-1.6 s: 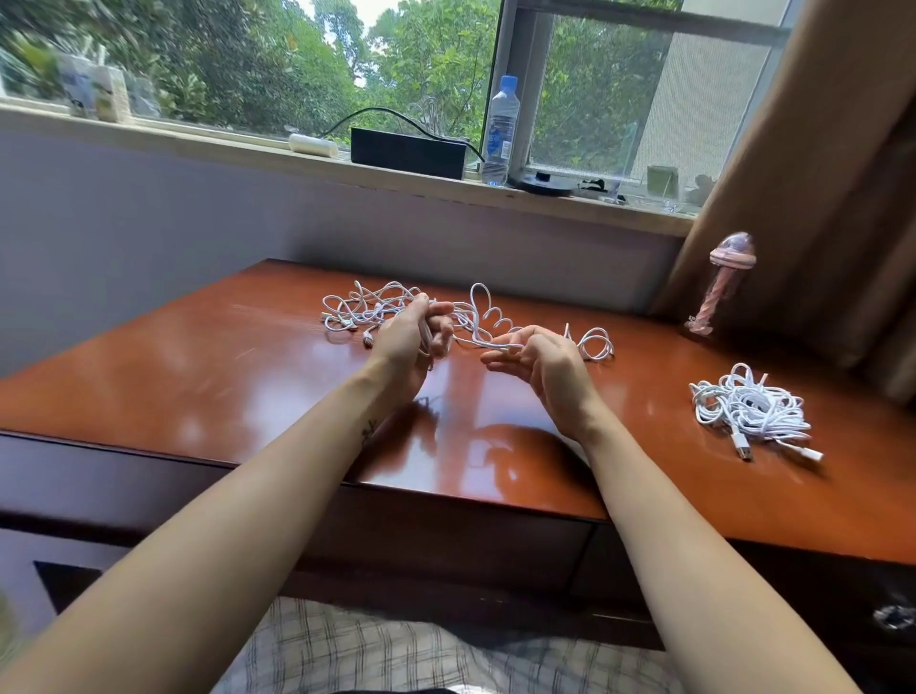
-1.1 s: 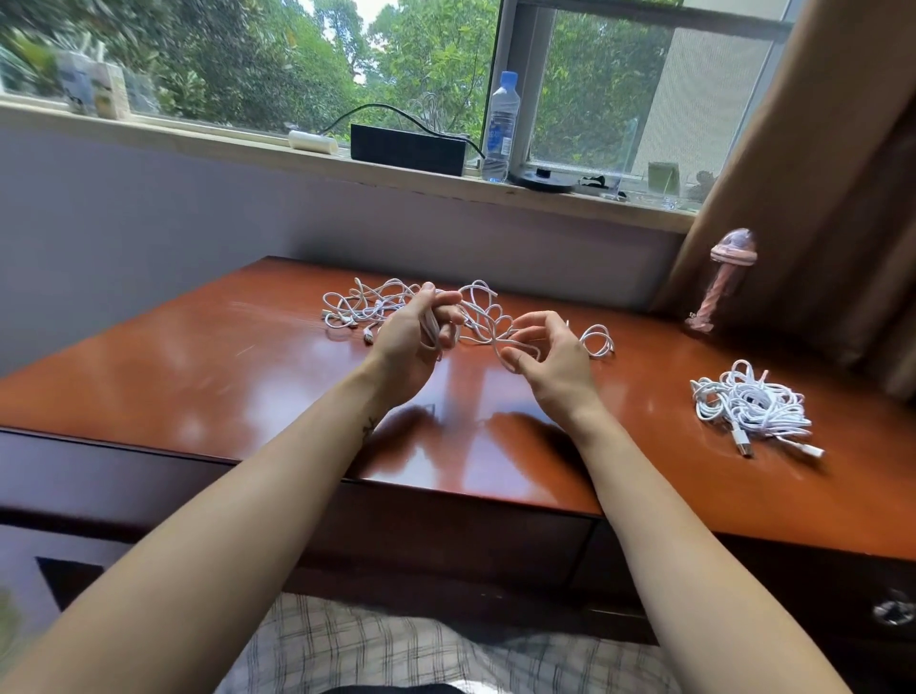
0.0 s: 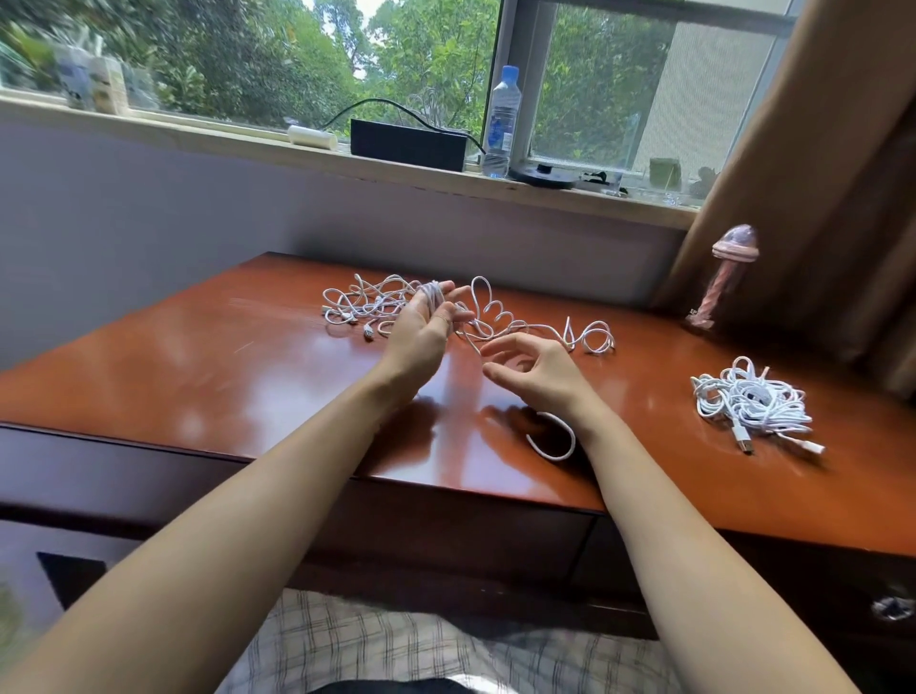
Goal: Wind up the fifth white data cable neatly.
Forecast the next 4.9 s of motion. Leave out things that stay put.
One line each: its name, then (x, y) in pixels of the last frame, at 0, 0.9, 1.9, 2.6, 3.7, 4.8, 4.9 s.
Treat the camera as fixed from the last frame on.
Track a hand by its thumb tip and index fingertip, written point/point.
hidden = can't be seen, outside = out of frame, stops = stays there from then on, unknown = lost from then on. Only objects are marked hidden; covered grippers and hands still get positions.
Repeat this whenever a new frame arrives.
white data cable: (437, 301) (478, 336) (477, 354) (482, 349) (488, 342) (488, 331) (486, 329)
left hand: (447, 307)/(458, 291) (476, 346)/(477, 361) (485, 361)/(469, 383) (483, 355)/(486, 343) (482, 339)/(486, 325) (472, 323)/(483, 323) (469, 322)/(482, 325)
right hand: (486, 370)/(482, 355) (497, 353)/(495, 341) (480, 362)/(478, 346) (499, 356)/(498, 347) (508, 340)/(503, 339) (508, 330)/(508, 330) (509, 331)/(509, 330)

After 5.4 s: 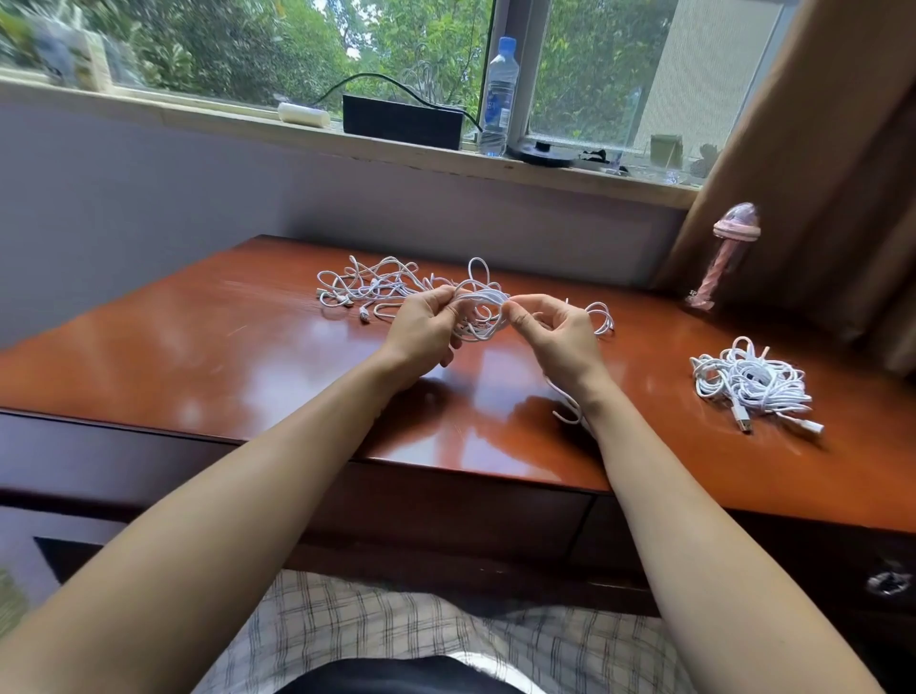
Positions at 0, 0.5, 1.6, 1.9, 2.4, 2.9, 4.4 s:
white data cable: (481, 310) (465, 297) (477, 300) (484, 309) (472, 291) (454, 294) (463, 316)
left hand: (466, 303)/(474, 309) (452, 287)/(459, 297) (461, 290)/(471, 297) (467, 299)/(472, 312) (451, 282)/(460, 294) (431, 274)/(436, 304) (447, 301)/(437, 327)
right hand: (505, 307)/(505, 307) (503, 319)/(497, 320) (512, 311)/(503, 292) (527, 305)/(512, 282) (492, 342)/(475, 323) (468, 351)/(461, 335) (488, 324)/(482, 322)

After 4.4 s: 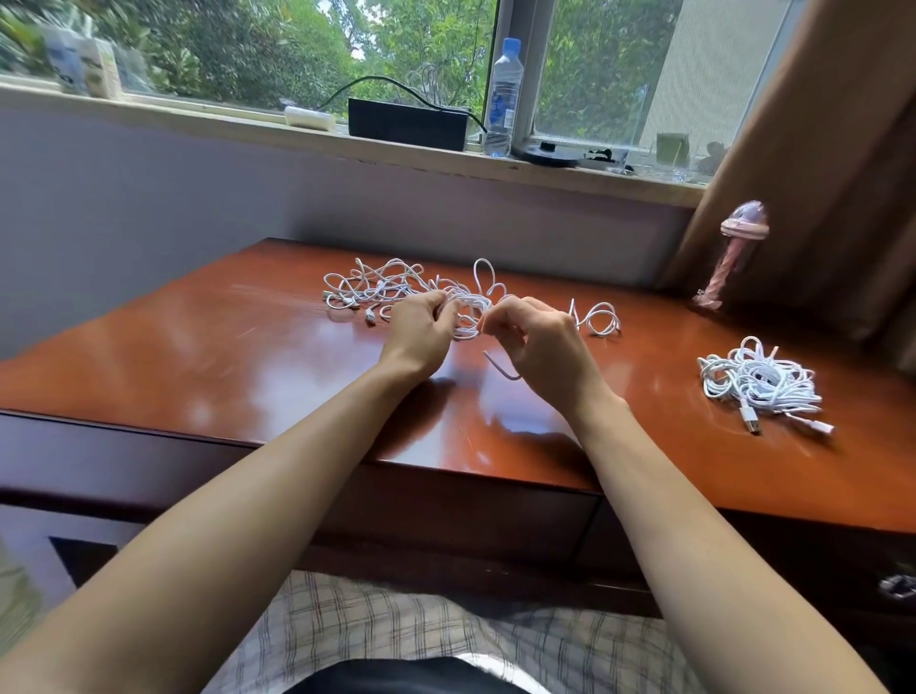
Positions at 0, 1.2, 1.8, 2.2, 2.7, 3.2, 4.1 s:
white data cable: (468, 318) (501, 342) (503, 323) (488, 299) (479, 308) (482, 313) (479, 334)
left hand: (452, 302)/(443, 329) (470, 332)/(494, 335) (476, 322)/(495, 321) (461, 300)/(478, 317) (456, 300)/(454, 320) (462, 308)/(454, 323) (450, 324)/(457, 323)
right hand: (493, 326)/(488, 324) (515, 322)/(520, 312) (526, 316)/(514, 312) (495, 325)/(490, 320) (484, 346)/(483, 350) (487, 352)/(484, 351) (496, 340)/(491, 342)

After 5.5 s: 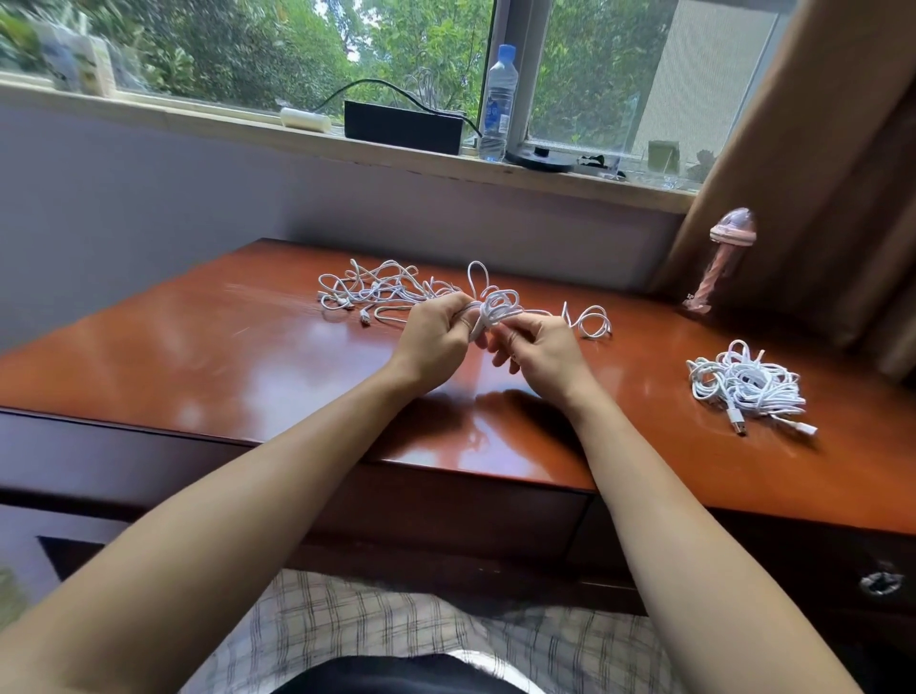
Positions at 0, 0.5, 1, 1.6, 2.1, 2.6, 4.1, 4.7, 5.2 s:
white data cable: (490, 312) (483, 314) (478, 308) (468, 308) (474, 308) (476, 312) stops
left hand: (472, 312)/(481, 333) (468, 313)/(478, 302) (464, 309)/(468, 314) (455, 318)/(463, 316) (464, 317)/(470, 314) (467, 318)/(471, 315) (451, 307)/(457, 337) (452, 304)/(447, 337) (454, 299)/(455, 340)
right hand: (500, 330)/(487, 341) (488, 331)/(479, 342) (489, 326)/(483, 338) (491, 322)/(487, 305) (502, 314)/(509, 297) (501, 316)/(498, 313) (489, 326)/(478, 321) (485, 330)/(491, 315) (488, 329)/(487, 324)

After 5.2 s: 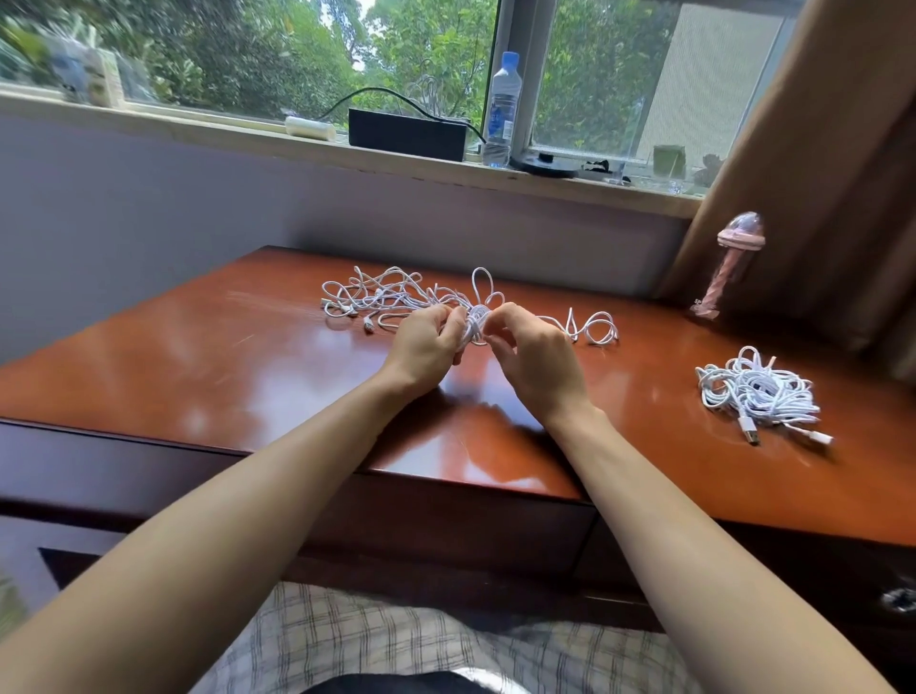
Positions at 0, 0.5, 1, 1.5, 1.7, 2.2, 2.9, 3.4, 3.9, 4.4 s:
white data cable: (475, 323) (477, 325) (475, 328) (475, 326) (477, 327) (482, 336) (485, 334) (481, 334) (490, 335) (515, 327)
left hand: (458, 306)/(459, 347) (458, 300)/(461, 348) (462, 299)/(461, 353) (456, 298)/(459, 346) (460, 300)/(461, 347) (466, 326)/(477, 338) (468, 330)/(472, 329) (461, 324)/(468, 327) (473, 325)/(482, 314) (507, 337)/(509, 312)
right hand: (492, 337)/(491, 331) (492, 333)/(508, 318) (491, 331)/(504, 322) (487, 341)/(502, 294) (488, 348)/(492, 293) (488, 348)/(489, 312) (499, 344)/(493, 316) (499, 346)/(489, 318) (497, 345)/(499, 323) (519, 338)/(525, 315)

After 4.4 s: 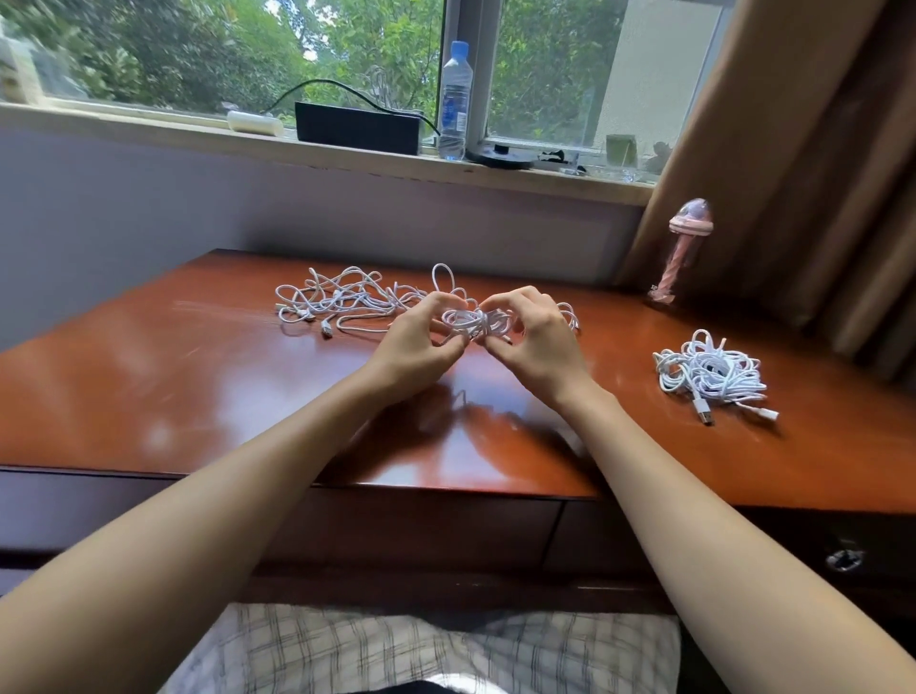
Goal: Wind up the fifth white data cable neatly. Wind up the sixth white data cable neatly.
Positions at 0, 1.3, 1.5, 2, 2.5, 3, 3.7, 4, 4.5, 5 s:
white data cable: (475, 323) (658, 362) (662, 362) (670, 368) (678, 364) (685, 361) (685, 361) (685, 361) hidden hidden
white data cable: (469, 301) (469, 301) (469, 301) (469, 301) (469, 301) (469, 301) (506, 321) (506, 318) (507, 303) (499, 300)
left hand: (467, 335)/(467, 309) (672, 374)/(648, 360) (676, 375)/(657, 360) (670, 365)/(654, 347) (578, 342)/(575, 324) (510, 342)/(516, 325) (498, 329)/(504, 331) (505, 298)/(510, 288) (505, 279)/(503, 287) (497, 284)/(495, 286)
right hand: (479, 335)/(484, 311) (675, 364)/(664, 333) (676, 364)/(662, 337) (679, 353)/(665, 335) (600, 332)/(591, 321) (547, 339)/(538, 318) (551, 320)/(539, 315) (519, 301)/(518, 304) (533, 263)/(531, 268) (514, 275)/(518, 278)

